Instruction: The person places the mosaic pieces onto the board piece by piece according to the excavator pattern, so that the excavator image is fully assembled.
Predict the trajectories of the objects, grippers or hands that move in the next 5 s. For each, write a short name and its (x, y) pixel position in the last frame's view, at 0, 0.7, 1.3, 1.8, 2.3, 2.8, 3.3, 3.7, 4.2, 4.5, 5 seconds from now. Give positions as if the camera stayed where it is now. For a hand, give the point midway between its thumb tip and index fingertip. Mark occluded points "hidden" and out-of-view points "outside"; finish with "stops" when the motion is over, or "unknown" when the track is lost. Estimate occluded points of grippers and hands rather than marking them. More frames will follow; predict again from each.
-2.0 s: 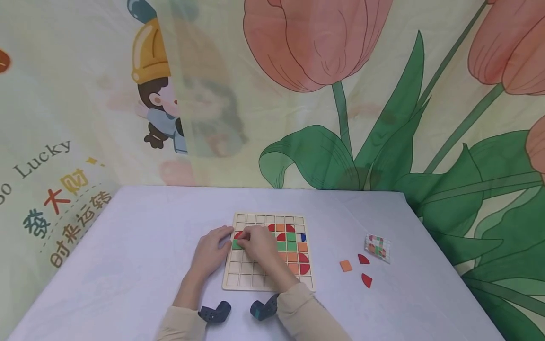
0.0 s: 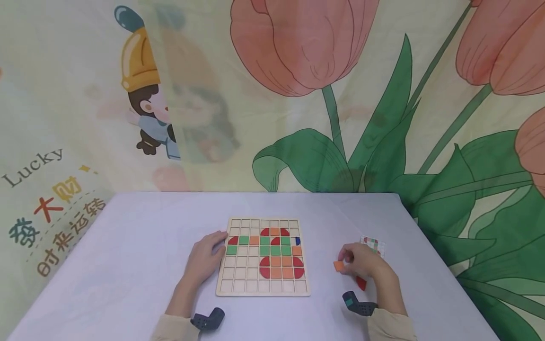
orange square mosaic tile: (339, 266) (316, 246) (235, 260) (231, 260) stops
red quarter-circle mosaic tile: (358, 261) (358, 261) (358, 261) (358, 261) (358, 261) (358, 261) (357, 259) (357, 258) (336, 245) (275, 248) (234, 267)
right hand: (340, 268) (312, 247) (233, 258) (230, 259) (231, 262) (280, 250) (355, 262) (353, 262) (325, 248) (268, 252) (231, 267)

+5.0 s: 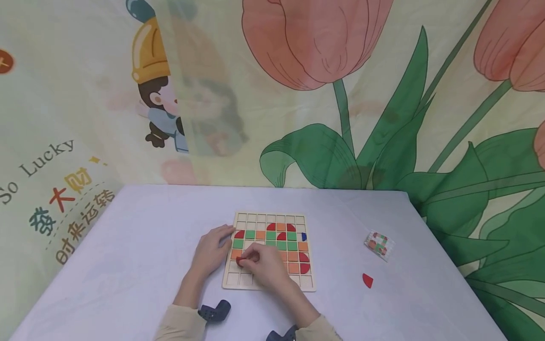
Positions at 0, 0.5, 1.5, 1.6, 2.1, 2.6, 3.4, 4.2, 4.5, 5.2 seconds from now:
red quarter-circle mosaic tile: (368, 280) (368, 280) (368, 280) (368, 280) (348, 259) (326, 246) (257, 260) (250, 259) (245, 265) (245, 266)
right hand: (238, 261) (232, 264) (333, 252) (348, 262) (342, 263) (319, 247) (250, 261) (244, 260) (242, 264) (242, 265)

